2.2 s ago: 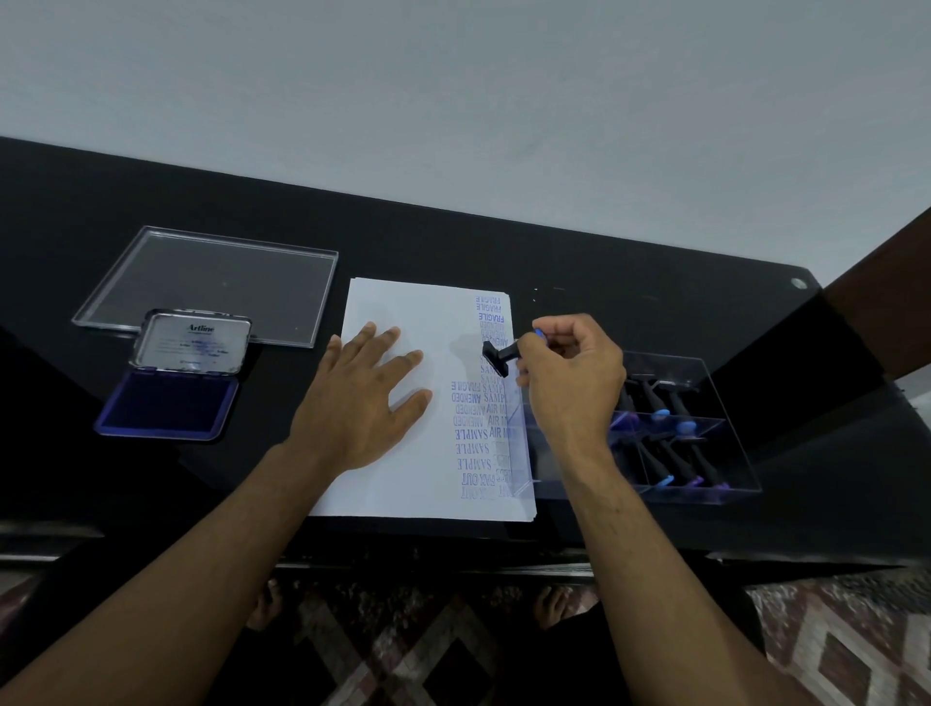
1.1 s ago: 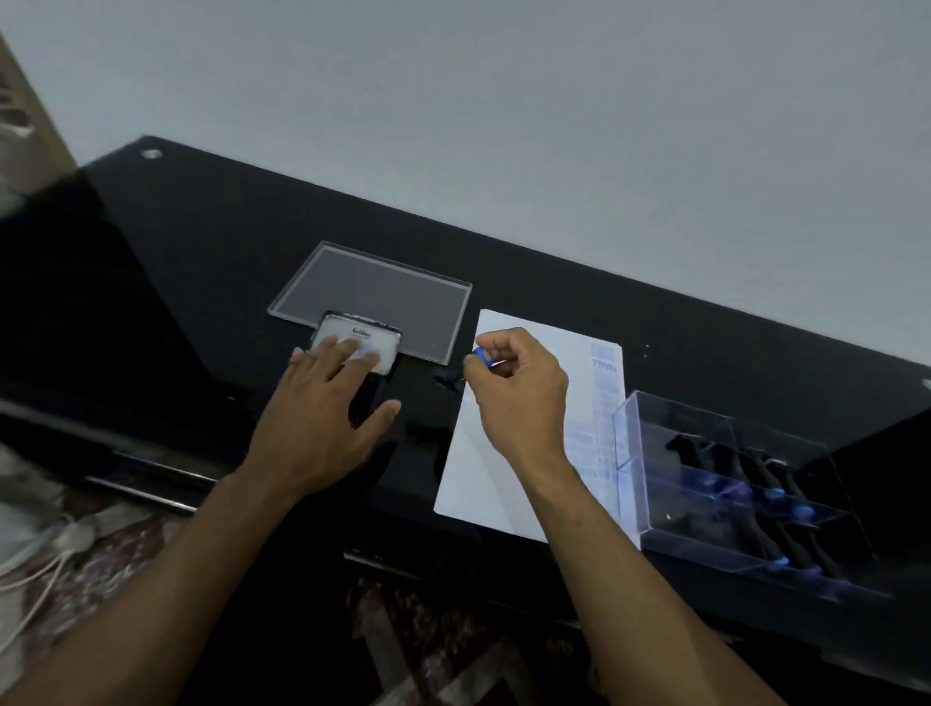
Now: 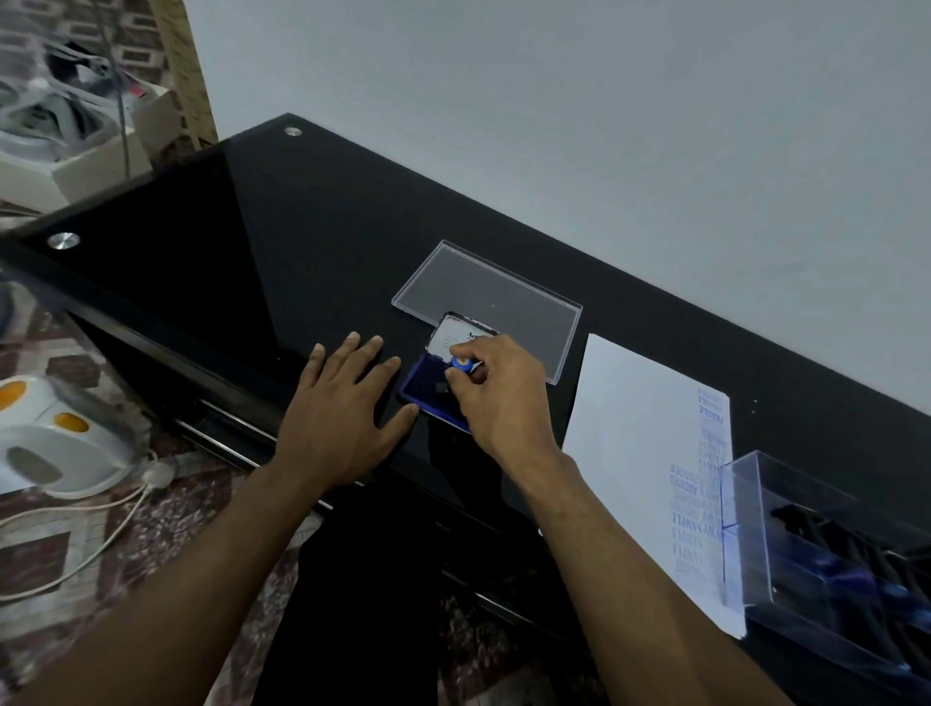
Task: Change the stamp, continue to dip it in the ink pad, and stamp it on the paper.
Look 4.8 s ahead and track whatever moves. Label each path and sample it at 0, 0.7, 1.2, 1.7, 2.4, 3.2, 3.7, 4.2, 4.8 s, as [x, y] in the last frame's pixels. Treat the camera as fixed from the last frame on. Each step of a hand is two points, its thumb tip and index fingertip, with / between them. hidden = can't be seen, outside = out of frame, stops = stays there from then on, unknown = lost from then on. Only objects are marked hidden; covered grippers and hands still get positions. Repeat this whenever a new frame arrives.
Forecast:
black stamp with blue cap: [455, 373] [456, 374] [456, 375] [457, 374] [618, 423] [733, 452] [711, 453] [702, 453] [702, 453]
left hand: [413, 403]/[391, 357] [413, 402]/[391, 358] [413, 402]/[391, 357] [413, 403]/[391, 358] [553, 423]/[536, 365] [670, 460]/[648, 414] [656, 456]/[634, 416] stops
right hand: [453, 367]/[454, 346] [454, 368]/[455, 345] [452, 371]/[454, 350] [452, 370]/[454, 346] [621, 419]/[631, 392] [738, 445]/[747, 425] [715, 445]/[719, 428] [704, 444]/[708, 426] [705, 444]/[704, 430]

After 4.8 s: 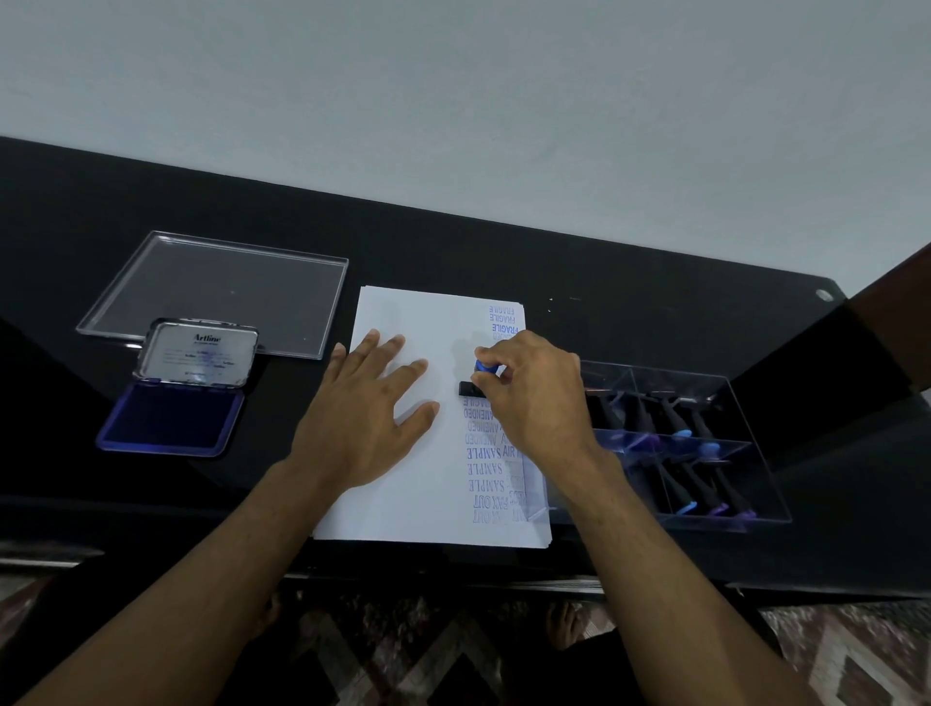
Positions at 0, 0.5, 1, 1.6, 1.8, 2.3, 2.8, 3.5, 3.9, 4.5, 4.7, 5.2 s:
black stamp with blue cap: [480, 377] [480, 377] [479, 377] [479, 377] [479, 377] [524, 359] [518, 364] [325, 379] [188, 396] [138, 403] [147, 403] [147, 404]
left hand: [435, 400]/[420, 359] [433, 400]/[421, 359] [433, 399]/[421, 359] [431, 401]/[419, 360] [432, 400]/[419, 360] [431, 400]/[420, 360] [431, 402]/[420, 361] [261, 427]/[236, 368] [126, 456]/[87, 398] [112, 456]/[97, 401] stops
right hand: [479, 367]/[478, 353] [479, 368]/[477, 349] [478, 369]/[477, 354] [478, 369]/[478, 357] [477, 369]/[475, 357] [540, 348]/[546, 333] [537, 350]/[543, 337] [339, 359]/[341, 339] [189, 385]/[187, 360] [126, 397]/[131, 365] [138, 397]/[142, 366] [141, 401]/[140, 372]

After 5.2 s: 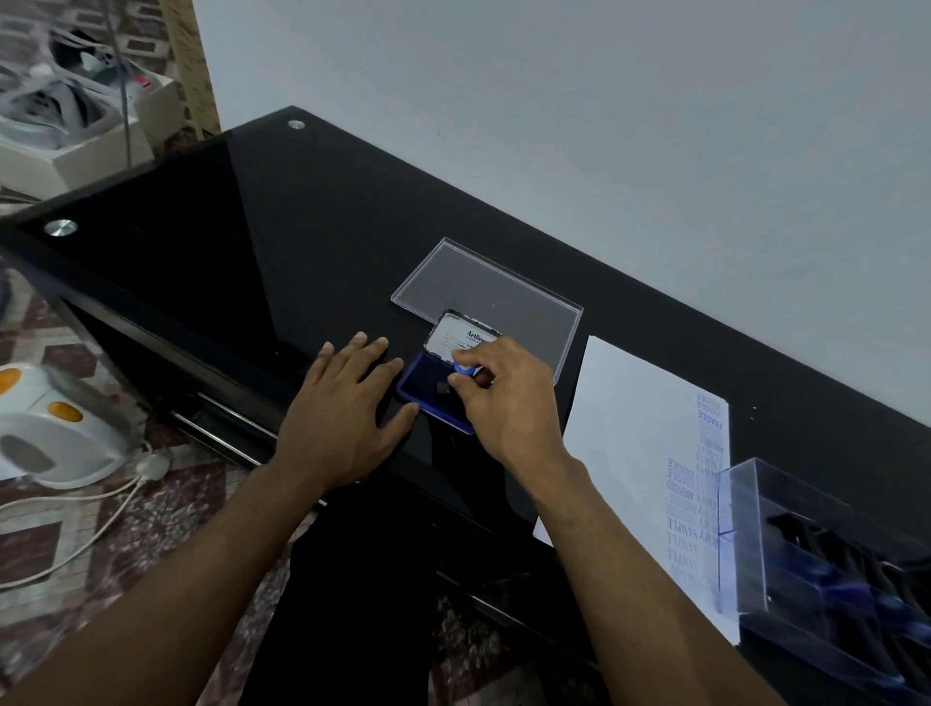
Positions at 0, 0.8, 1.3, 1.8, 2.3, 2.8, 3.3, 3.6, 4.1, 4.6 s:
black stamp with blue cap: [455, 377] [456, 373] [457, 373] [456, 374] [534, 385] [694, 452] [736, 455] [722, 448] [705, 448] [701, 448]
left hand: [413, 403]/[395, 360] [415, 402]/[396, 359] [415, 402]/[396, 360] [415, 403]/[396, 360] [466, 407]/[444, 347] [622, 455]/[608, 394] [675, 464]/[659, 412] [661, 453]/[641, 412] stops
right hand: [455, 374]/[457, 350] [455, 369]/[459, 344] [456, 369]/[460, 345] [457, 369]/[459, 344] [534, 383]/[541, 355] [702, 445]/[711, 425] [743, 447]/[749, 430] [728, 440]/[735, 420] [708, 441]/[711, 423] [704, 441]/[706, 426]

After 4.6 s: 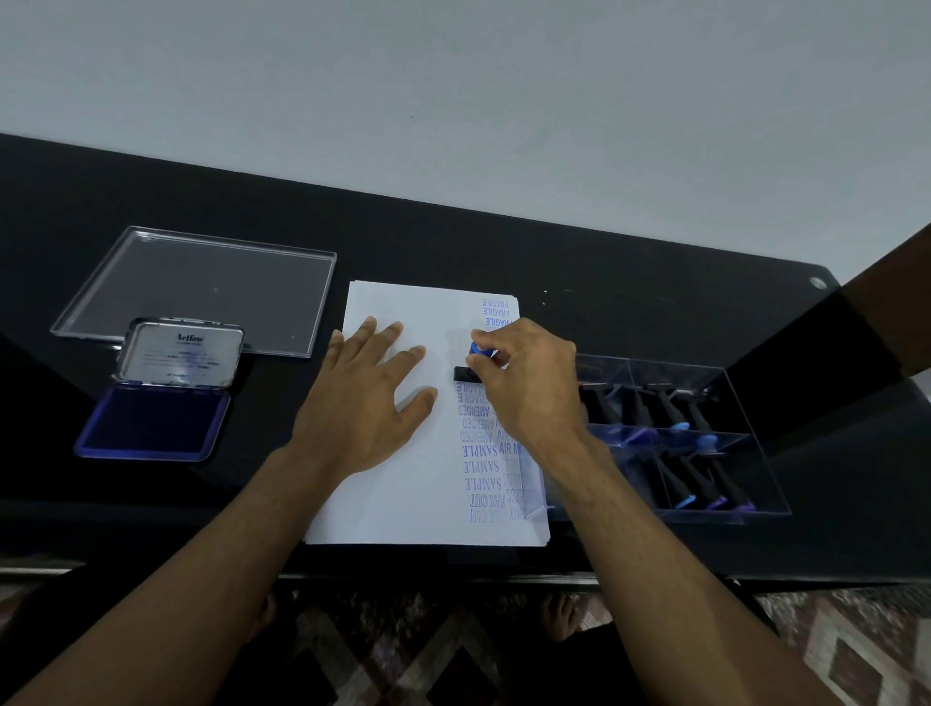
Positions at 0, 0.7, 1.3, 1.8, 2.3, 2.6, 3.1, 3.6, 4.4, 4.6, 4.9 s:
black stamp with blue cap: [474, 362] [475, 361] [474, 362] [475, 362] [474, 363] [475, 362] [516, 345] [525, 363] [571, 396] [562, 393] hidden
left hand: [432, 386]/[417, 347] [432, 385]/[417, 347] [430, 387]/[416, 348] [431, 387]/[416, 349] [430, 386]/[416, 349] [430, 386]/[416, 347] [431, 387]/[418, 348] [431, 387]/[419, 346] [517, 416]/[507, 372] [519, 418]/[500, 377] [530, 420]/[501, 376]
right hand: [473, 353]/[474, 336] [475, 348]/[474, 331] [477, 350]/[474, 336] [479, 349]/[474, 338] [478, 349]/[472, 336] [476, 347]/[473, 335] [535, 331]/[542, 322] [544, 352]/[550, 340] [581, 406]/[587, 400] [582, 399]/[578, 399] [575, 387]/[575, 423]

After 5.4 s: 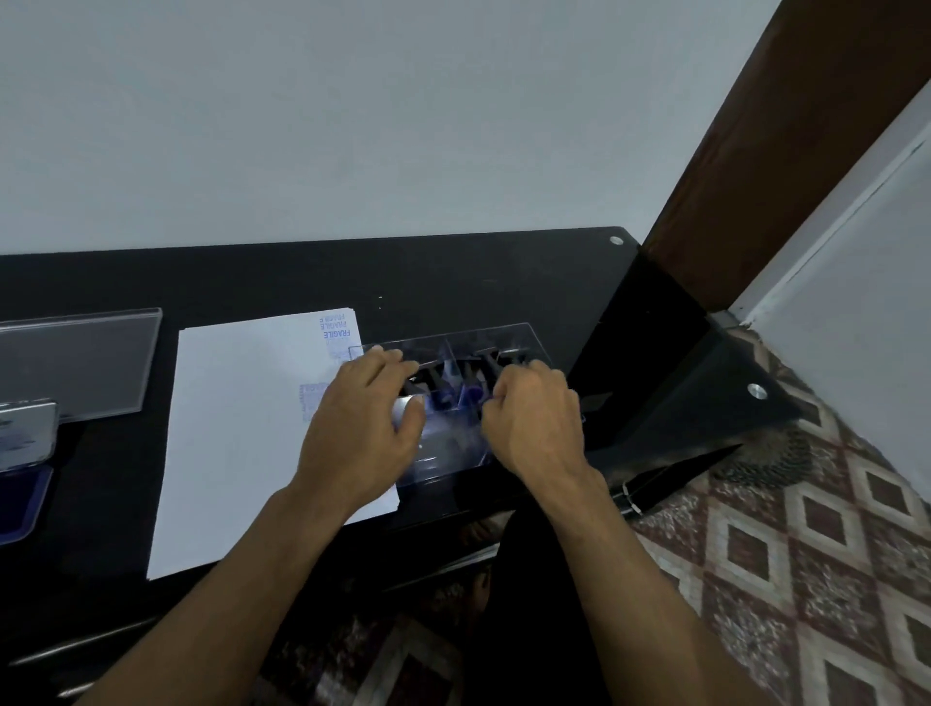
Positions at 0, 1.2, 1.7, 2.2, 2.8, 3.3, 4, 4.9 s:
black stamp with purple cap: hidden [521, 404] [462, 382] [198, 421] outside outside outside outside
left hand: [418, 401]/[411, 365] [452, 420]/[450, 391] [415, 426]/[401, 390] [123, 500]/[105, 458] outside outside stops
right hand: [504, 400]/[500, 401] [511, 404]/[511, 389] [465, 392]/[462, 369] [192, 431]/[180, 396] outside outside outside outside

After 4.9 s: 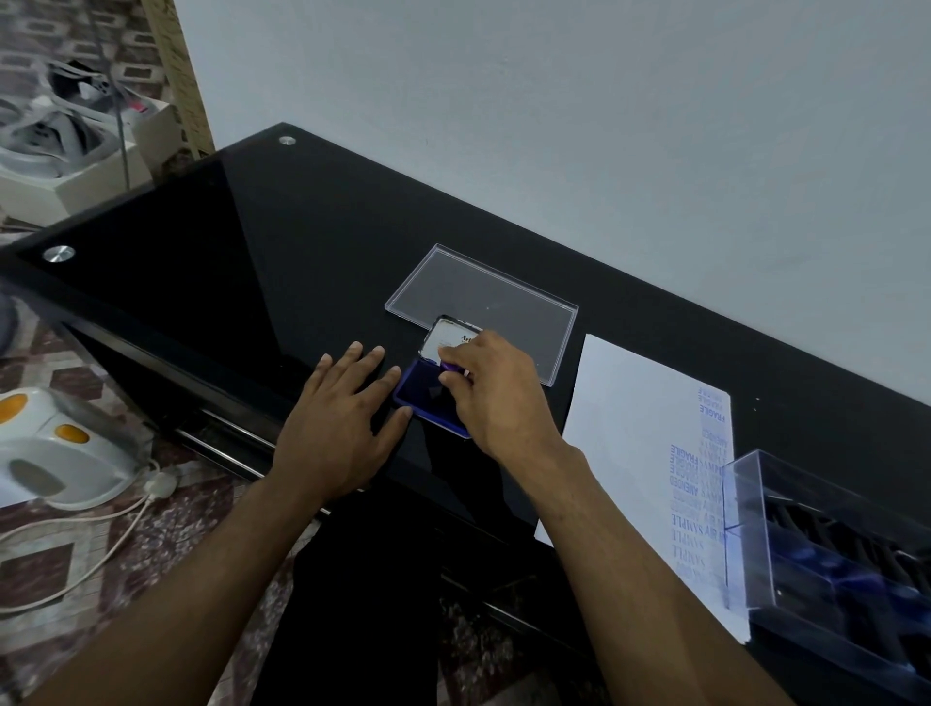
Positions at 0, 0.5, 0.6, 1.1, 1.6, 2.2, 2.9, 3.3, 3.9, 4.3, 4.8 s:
black stamp with purple cap: [447, 377] [448, 377] [448, 378] [460, 373] [602, 429] [742, 452] [713, 431] stops
left hand: [406, 407]/[392, 367] [406, 407]/[392, 368] [406, 407]/[392, 368] [407, 405]/[392, 363] [543, 429]/[527, 377] [662, 450]/[643, 404] [659, 433]/[638, 400] [657, 433]/[635, 400] stops
right hand: [447, 365]/[442, 351] [449, 366]/[442, 354] [449, 367]/[443, 353] [460, 371]/[458, 344] [606, 424]/[606, 395] [750, 446]/[748, 426] [722, 416]/[717, 416] [719, 417]/[717, 419] stops

